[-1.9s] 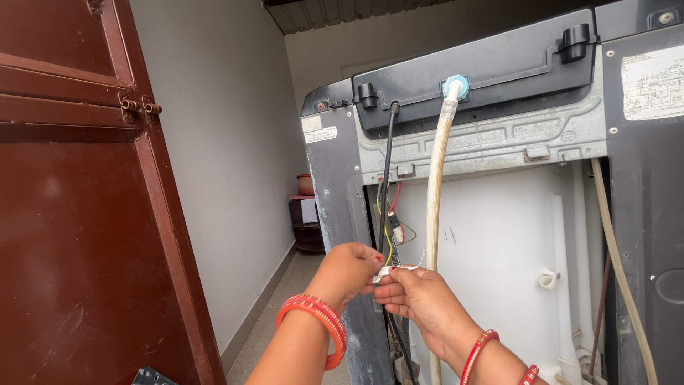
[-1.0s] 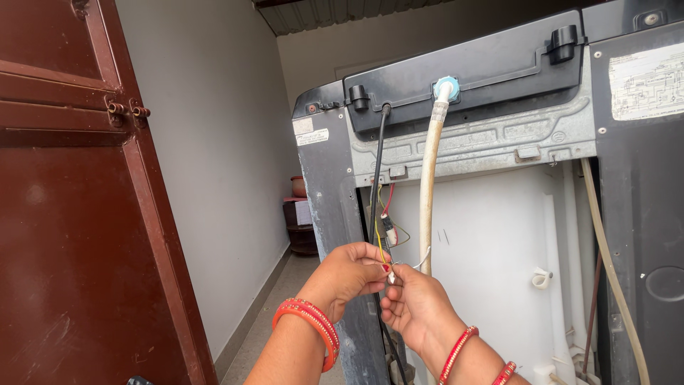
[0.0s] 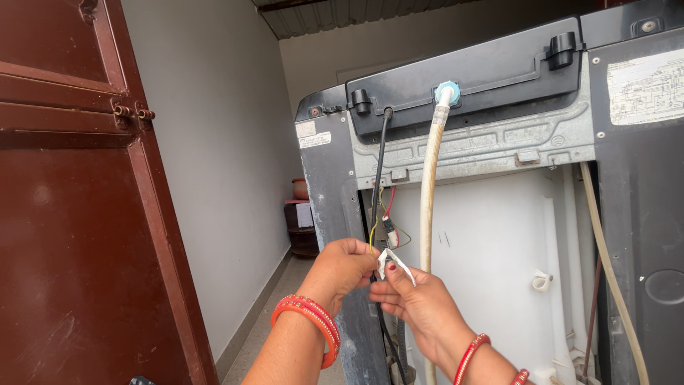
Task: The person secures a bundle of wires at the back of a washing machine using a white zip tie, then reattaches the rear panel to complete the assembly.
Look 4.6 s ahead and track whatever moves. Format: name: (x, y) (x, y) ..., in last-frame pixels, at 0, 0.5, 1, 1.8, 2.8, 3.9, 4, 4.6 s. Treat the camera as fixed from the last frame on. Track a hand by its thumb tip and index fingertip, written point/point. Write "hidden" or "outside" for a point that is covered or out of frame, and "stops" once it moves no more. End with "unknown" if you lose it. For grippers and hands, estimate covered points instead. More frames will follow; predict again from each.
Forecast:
white plastic tie strip: (389, 259) (381, 269) (371, 279) (364, 284) (377, 266) (377, 273) stops
yellow-green wire: (372, 235) (374, 234) (371, 236) (363, 237) (365, 232) (382, 233) (382, 236) (383, 245)
left hand: (375, 259)/(378, 257) (376, 262)/(379, 256) (364, 270)/(373, 263) (359, 267)/(362, 259) (369, 257)/(372, 250) (370, 262)/(376, 257) (371, 265)/(374, 258) (370, 270)/(370, 260)
right hand: (390, 265)/(377, 275) (388, 260)/(380, 265) (363, 287)/(354, 295) (355, 281)/(365, 280) (380, 262)/(378, 267) (382, 262)/(380, 264) (375, 261)/(370, 261) (383, 272)/(383, 269)

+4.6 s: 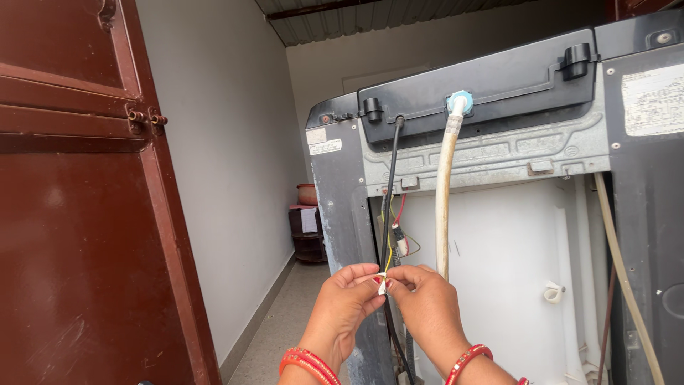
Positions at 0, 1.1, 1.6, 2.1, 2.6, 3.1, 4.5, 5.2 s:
white plastic tie strip: (383, 283) (385, 288) (383, 284) (390, 264) (398, 242) (396, 224) (410, 242) (425, 234)
yellow-green wire: (390, 255) (392, 256) (393, 255) (393, 231) (381, 219) (377, 212) (379, 220) (380, 222)
left hand: (377, 280)/(377, 269) (378, 287)/(377, 286) (370, 276)/(369, 279) (383, 254)/(383, 260) (385, 238)/(399, 235) (383, 215)/(399, 221) (396, 248)/(406, 243) (406, 248)/(413, 247)
right hand: (390, 282)/(390, 278) (391, 284)/(395, 267) (392, 284)/(394, 274) (394, 265)/(401, 260) (410, 241)/(414, 241) (405, 217)/(406, 214) (415, 239)/(406, 224) (434, 224)/(422, 214)

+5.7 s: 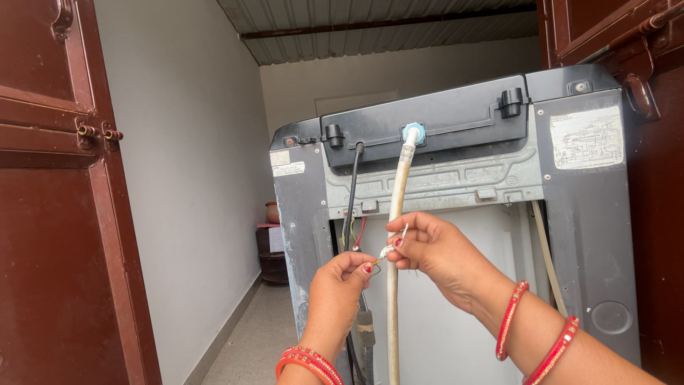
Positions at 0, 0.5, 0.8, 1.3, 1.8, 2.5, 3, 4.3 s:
white plastic tie strip: (389, 249) (390, 254) (389, 263) (394, 266) (393, 267) (386, 272) (387, 267) (378, 271)
left hand: (371, 266)/(376, 264) (371, 266)/(377, 264) (373, 268)/(378, 268) (374, 271)/(378, 270) (376, 273)/(375, 271) (371, 278)/(370, 275) stops
right hand: (396, 240)/(387, 229) (397, 245)/(387, 238) (393, 266)/(384, 255) (401, 268)/(387, 254) (395, 272)/(386, 255) (387, 276)/(378, 262) (393, 271)/(388, 261) (386, 270)/(379, 268)

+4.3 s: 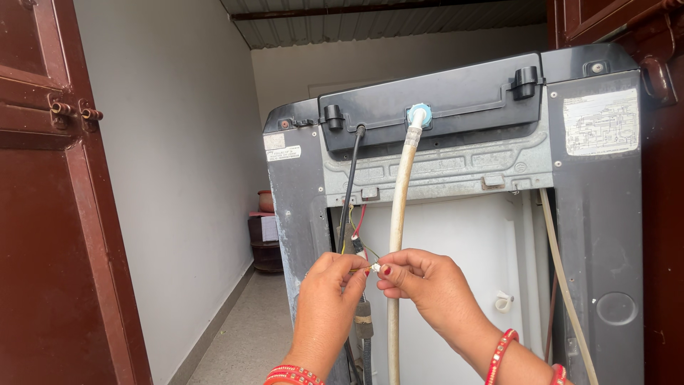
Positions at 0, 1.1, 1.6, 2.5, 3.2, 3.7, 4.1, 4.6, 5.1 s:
white plastic tie strip: (377, 267) (378, 267) (381, 292) (374, 284) (342, 296) (354, 291) (346, 292) (354, 292) (360, 282)
yellow-green wire: (344, 246) (346, 246) (357, 252) (360, 262) (357, 259) (359, 254) stops
left hand: (364, 274)/(364, 269) (365, 272)/(362, 270) (362, 285)/(370, 269) (358, 305)/(354, 305) (340, 306)/(340, 291) (331, 305)/(349, 295) (323, 296)/(337, 300) (344, 310)/(351, 297) (345, 306)/(349, 294)
right hand: (386, 267)/(379, 265) (390, 266)/(379, 262) (386, 301)/(379, 282) (390, 270)/(384, 258) (362, 297)/(358, 291) (377, 281)/(370, 271) (377, 280)/(368, 273) (387, 285)/(374, 274) (383, 284)/(373, 268)

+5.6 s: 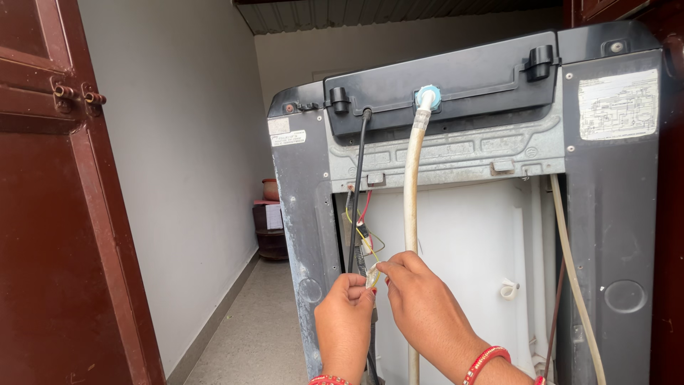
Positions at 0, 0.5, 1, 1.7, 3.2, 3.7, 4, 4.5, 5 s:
white plastic tie strip: (372, 276) (360, 288) (342, 302) (338, 307) (347, 311) (349, 310) (348, 308) (350, 310) (356, 295)
yellow-green wire: (370, 247) (366, 256) (348, 257) (350, 256) (345, 263) (352, 262) (352, 261) (349, 264) (354, 259)
left hand: (367, 295)/(366, 289) (337, 288)/(342, 276) (322, 287)/(334, 280) (330, 269)/(322, 276) (326, 290)/(327, 284) (336, 297)/(334, 288) (333, 287)/(332, 286) (326, 286)/(331, 275) (331, 282)/(332, 274)
right hand: (393, 284)/(380, 266) (401, 304)/(386, 295) (377, 352)/(352, 330) (365, 352)/(342, 331) (375, 355)/(356, 343) (374, 355)/(357, 342) (373, 353)/(356, 341) (382, 357)/(358, 341) (361, 344)/(367, 314)

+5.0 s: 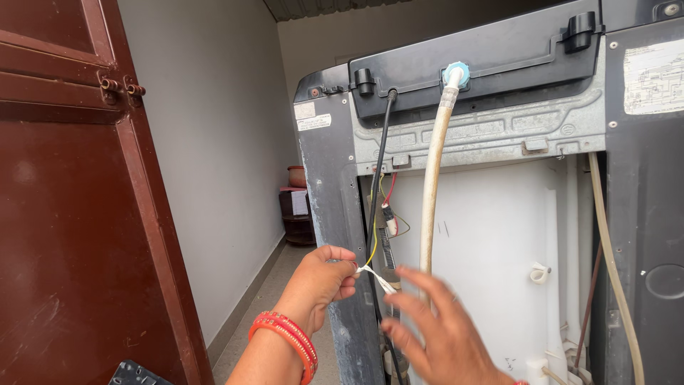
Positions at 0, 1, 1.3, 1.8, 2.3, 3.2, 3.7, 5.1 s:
white plastic tie strip: (378, 279) (369, 249) (389, 249) (395, 241) (374, 247) (361, 267) (360, 270) hidden
yellow-green wire: (375, 244) (375, 215) (375, 204) (376, 192) (379, 216) (373, 239) (372, 240) (369, 220)
left hand: (353, 267)/(353, 259) (360, 255)/(367, 242) (372, 240)/(374, 236) (379, 224)/(384, 227) (373, 253)/(363, 249) (351, 266)/(361, 282) (351, 273)/(355, 277) (394, 269)/(379, 277)
right hand: (385, 325)/(391, 297) (376, 249)/(372, 253) (381, 243)/(376, 252) (386, 231)/(374, 247) (378, 250)/(375, 241) (351, 279)/(336, 283) (353, 303)/(350, 297) (373, 287)/(395, 258)

